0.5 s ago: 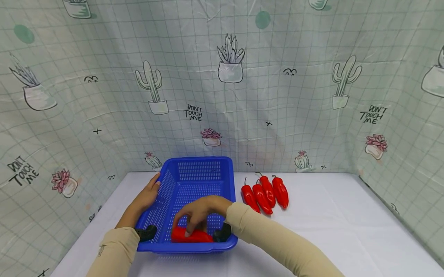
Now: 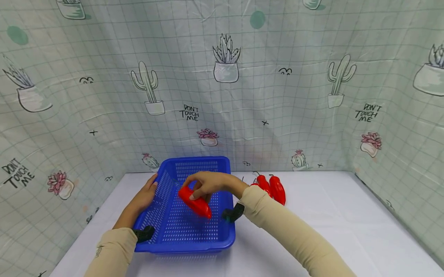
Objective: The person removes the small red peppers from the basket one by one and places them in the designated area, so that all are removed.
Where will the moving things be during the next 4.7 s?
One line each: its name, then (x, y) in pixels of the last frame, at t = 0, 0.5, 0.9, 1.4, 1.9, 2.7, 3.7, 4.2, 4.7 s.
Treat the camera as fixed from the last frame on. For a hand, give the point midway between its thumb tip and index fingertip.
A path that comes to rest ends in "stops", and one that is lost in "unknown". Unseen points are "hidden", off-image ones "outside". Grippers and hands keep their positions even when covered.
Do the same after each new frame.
small red pepper: (195, 202) (209, 177) (226, 165) (252, 161) (272, 169) (283, 181) (287, 187) (288, 189) hidden
right hand: (189, 194) (206, 167) (224, 153) (250, 150) (271, 157) (283, 170) (287, 176) (290, 179) unknown

